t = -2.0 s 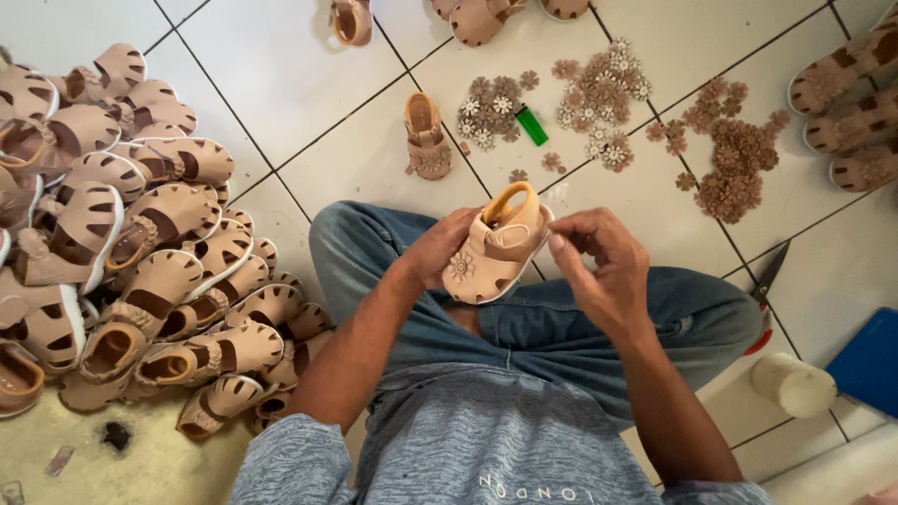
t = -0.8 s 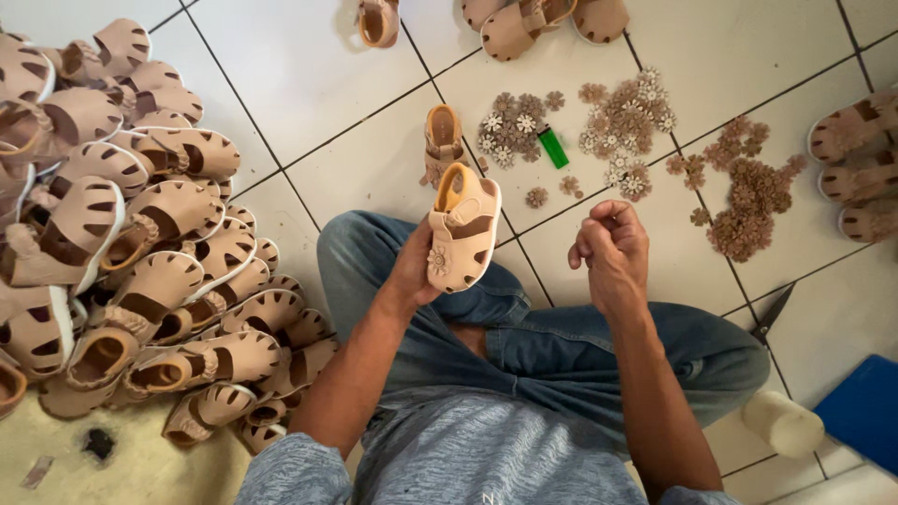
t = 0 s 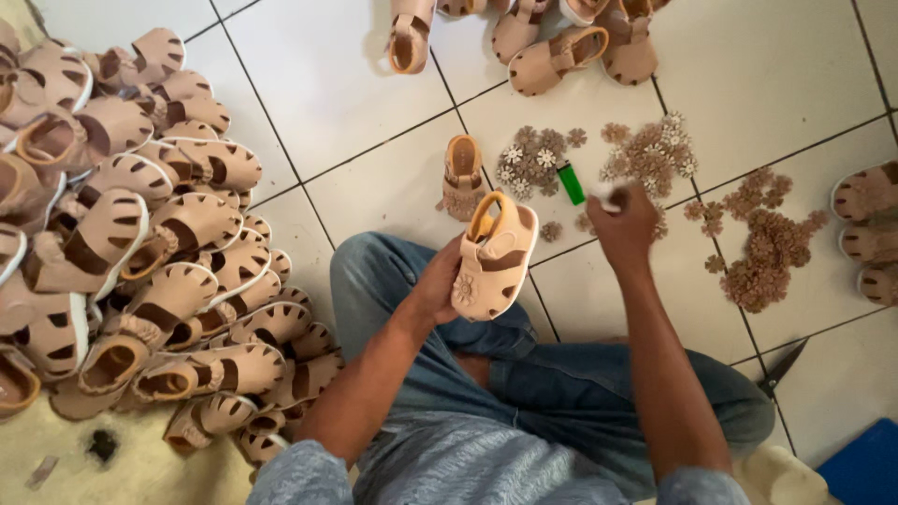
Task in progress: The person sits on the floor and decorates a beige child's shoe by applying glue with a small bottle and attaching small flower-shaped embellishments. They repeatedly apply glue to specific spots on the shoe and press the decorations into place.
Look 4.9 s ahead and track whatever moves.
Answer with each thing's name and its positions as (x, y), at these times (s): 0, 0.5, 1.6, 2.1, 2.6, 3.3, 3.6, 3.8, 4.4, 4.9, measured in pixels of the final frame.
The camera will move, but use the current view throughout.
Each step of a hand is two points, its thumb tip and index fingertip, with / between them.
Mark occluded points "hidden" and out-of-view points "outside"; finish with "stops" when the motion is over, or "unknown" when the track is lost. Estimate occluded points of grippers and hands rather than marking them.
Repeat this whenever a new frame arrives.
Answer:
beige child's sandal: (494, 258) (516, 272) (525, 279) (524, 278) (513, 275) (442, 271) (452, 271) (458, 273) (466, 273) (507, 279)
small white glue bottle: (606, 198) (642, 338) (614, 345) (618, 348) (642, 341) (537, 216) (528, 213) stops
small beige flower embellishment: hidden hidden hidden hidden hidden hidden hidden hidden (630, 226) (615, 278)
left hand: (473, 231)/(505, 231) (496, 250)/(528, 248) (505, 258)/(534, 252) (502, 258)/(533, 255) (483, 254)/(522, 255) (423, 254)/(457, 254) (438, 252)/(470, 253) (445, 253)/(478, 256) (453, 252)/(482, 253) (487, 259)/(521, 261)
right hand: (589, 194)/(610, 191) (652, 344)/(659, 326) (623, 351)/(639, 335) (625, 353)/(640, 339) (652, 347)/(670, 340) (528, 220)/(538, 211) (591, 223)/(603, 212) (616, 225)/(631, 217) (632, 217)/(633, 211) (635, 276)/(623, 269)

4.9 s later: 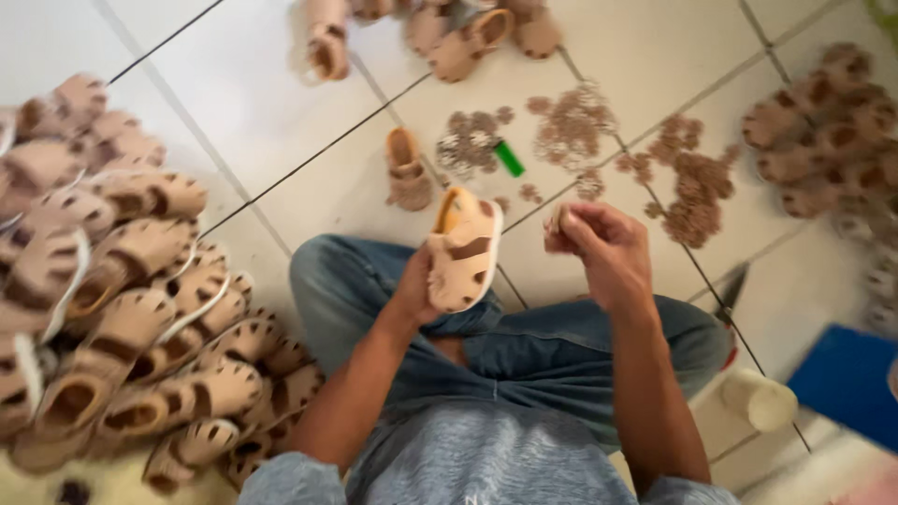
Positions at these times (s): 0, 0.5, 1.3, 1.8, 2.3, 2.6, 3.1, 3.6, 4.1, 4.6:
beige child's sandal: (463, 252) (473, 258) (474, 260) (482, 275) (468, 301) (468, 300) (469, 305) (467, 300) (467, 303) (472, 306)
small beige flower embellishment: (554, 224) (475, 247) (476, 248) (496, 265) (498, 301) (498, 298) (502, 304) (496, 297) (499, 303) (499, 311)
left hand: (440, 237)/(473, 234) (454, 231)/(488, 230) (456, 229)/(492, 230) (464, 242)/(491, 247) (483, 253)/(500, 274) (477, 252)/(491, 261) (485, 256)/(499, 278) (483, 253)/(498, 276) (484, 256)/(499, 282) (488, 264)/(506, 285)
right hand: (571, 218)/(560, 215) (498, 246)/(504, 245) (493, 240)/(504, 241) (534, 267)/(528, 235) (504, 310)/(498, 295) (504, 307)/(502, 291) (520, 312)/(507, 298) (505, 302)/(502, 289) (506, 316)/(497, 291) (506, 319)/(508, 310)

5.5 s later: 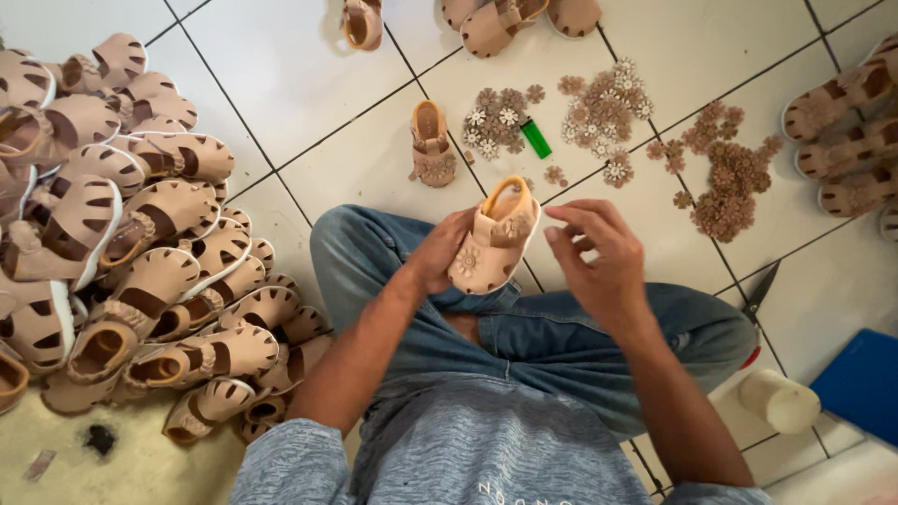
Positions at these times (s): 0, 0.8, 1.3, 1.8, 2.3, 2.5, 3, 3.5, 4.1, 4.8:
beige child's sandal: (494, 238) (439, 209) (428, 190) (451, 185) (450, 186) (451, 187) (454, 190) (460, 195) stops
small white glue bottle: (498, 172) (498, 172) (503, 168) (581, 237) (558, 270) (553, 265) (551, 261) (555, 266) (558, 269) (567, 271)
small beige flower embellishment: (514, 227) (451, 191) (439, 174) hidden hidden hidden hidden hidden hidden hidden
left hand: (480, 207)/(508, 214) (409, 190)/(451, 191) (392, 187)/(423, 173) (437, 205)/(439, 169) (444, 213)/(439, 172) (444, 214)/(439, 170) (448, 217)/(443, 173) (454, 220)/(449, 179) stops
right hand: (546, 228)/(546, 206) (559, 174)/(567, 170) (493, 181)/(505, 161) (586, 252)/(588, 230) (575, 273)/(586, 256) (573, 270)/(581, 251) (572, 265)/(579, 247) (573, 270)/(582, 253) (574, 272)/(584, 256) (579, 275)/(591, 260)

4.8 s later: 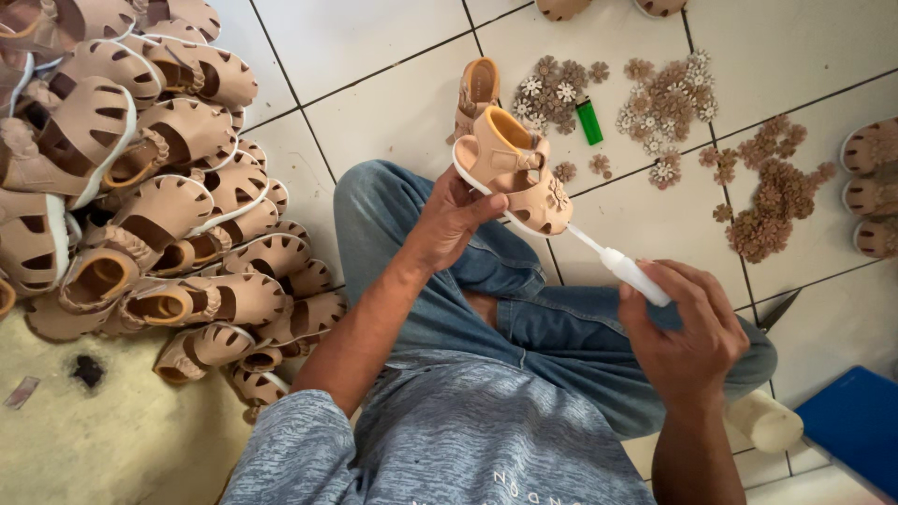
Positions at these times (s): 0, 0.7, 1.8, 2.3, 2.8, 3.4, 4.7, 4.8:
beige child's sandal: (512, 173) (514, 176) (477, 171) (473, 171) (482, 176) (486, 179) (591, 222) (596, 221)
small white glue bottle: (633, 276) (632, 278) (623, 172) (630, 157) (627, 156) (627, 156) hidden hidden
left hand: (502, 199)/(501, 154) (505, 204)/(504, 157) (467, 191)/(467, 155) (462, 188)/(463, 155) (470, 195)/(471, 159) (475, 197)/(477, 168) (572, 244)/(576, 205) (581, 244)/(584, 202)
right hand: (630, 278)/(649, 266) (628, 280)/(645, 266) (611, 183)/(625, 177) (618, 163)/(632, 157) (575, 174)/(587, 163) (568, 146)/(572, 147) (662, 314)/(662, 305) (659, 302)/(658, 289)

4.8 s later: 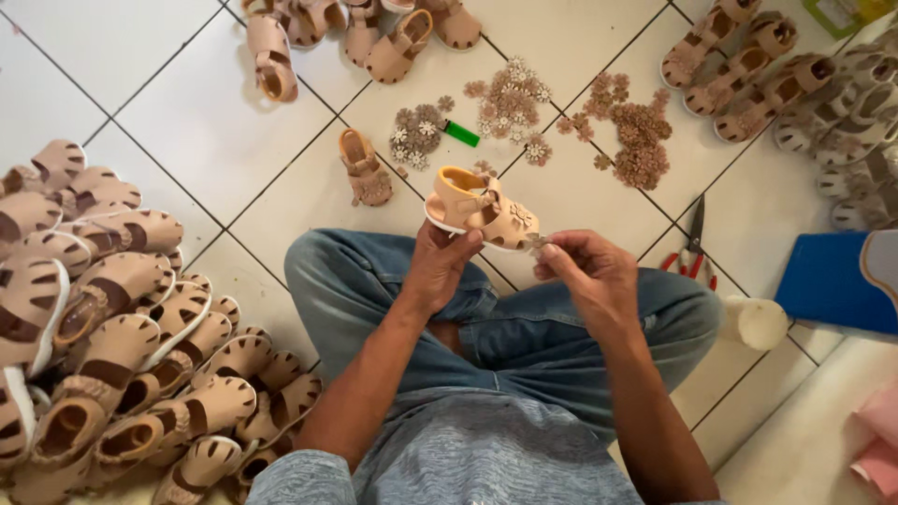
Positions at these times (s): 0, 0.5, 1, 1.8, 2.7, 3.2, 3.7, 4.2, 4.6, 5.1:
beige child's sandal: (481, 210) (475, 197) (472, 202) (470, 208) (472, 210) (497, 207) (505, 214) (506, 213) (493, 214) (497, 226)
small beige flower embellishment: (535, 244) (502, 219) (562, 227) (498, 227) (477, 233) (484, 246) (477, 255) (477, 250) (470, 235) (478, 251)
left hand: (477, 233)/(468, 201) (476, 224)/(464, 186) (462, 221)/(463, 200) (469, 235)/(460, 199) (444, 208)/(472, 201) (466, 188)/(504, 211) (480, 196)/(504, 212) (483, 195)/(505, 214) (461, 190)/(508, 201) (458, 206)/(501, 209)
right hand: (551, 248)/(550, 239) (514, 224)/(521, 224) (578, 234)/(576, 235) (511, 229)/(515, 233) (537, 239)/(537, 242) (499, 228)/(500, 214) (485, 253)/(489, 250) (480, 244)/(485, 240) (508, 246)/(511, 223) (491, 263)/(502, 259)

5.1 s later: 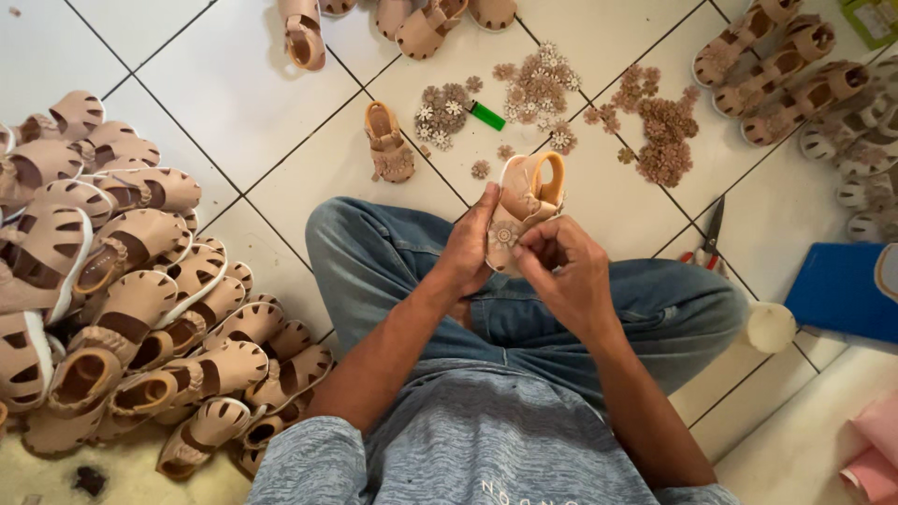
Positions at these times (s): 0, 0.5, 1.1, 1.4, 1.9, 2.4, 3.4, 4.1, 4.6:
beige child's sandal: (523, 210) (497, 193) (466, 171) (483, 164) (508, 177) (495, 177) (500, 181) stops
small white glue bottle: hidden hidden hidden (557, 175) (628, 241) (607, 253) (598, 251) stops
small beige flower embellishment: hidden (516, 184) (509, 158) (506, 147) (530, 157) (513, 153) (517, 159) stops
small beige flower embellishment: (502, 234) (474, 217) (446, 192) (460, 189) (486, 207) (473, 211) stops
left hand: (486, 188)/(528, 194) (467, 169)/(521, 172) (436, 155)/(478, 155) (456, 144)/(496, 147) (473, 158)/(512, 153) (457, 165)/(508, 164) stops
right hand: (518, 246)/(529, 243) (586, 213)/(572, 240) (519, 161)/(541, 140) (540, 168)/(557, 166) (636, 245)/(638, 232) (610, 259)/(627, 245) (601, 251)/(617, 245) stops

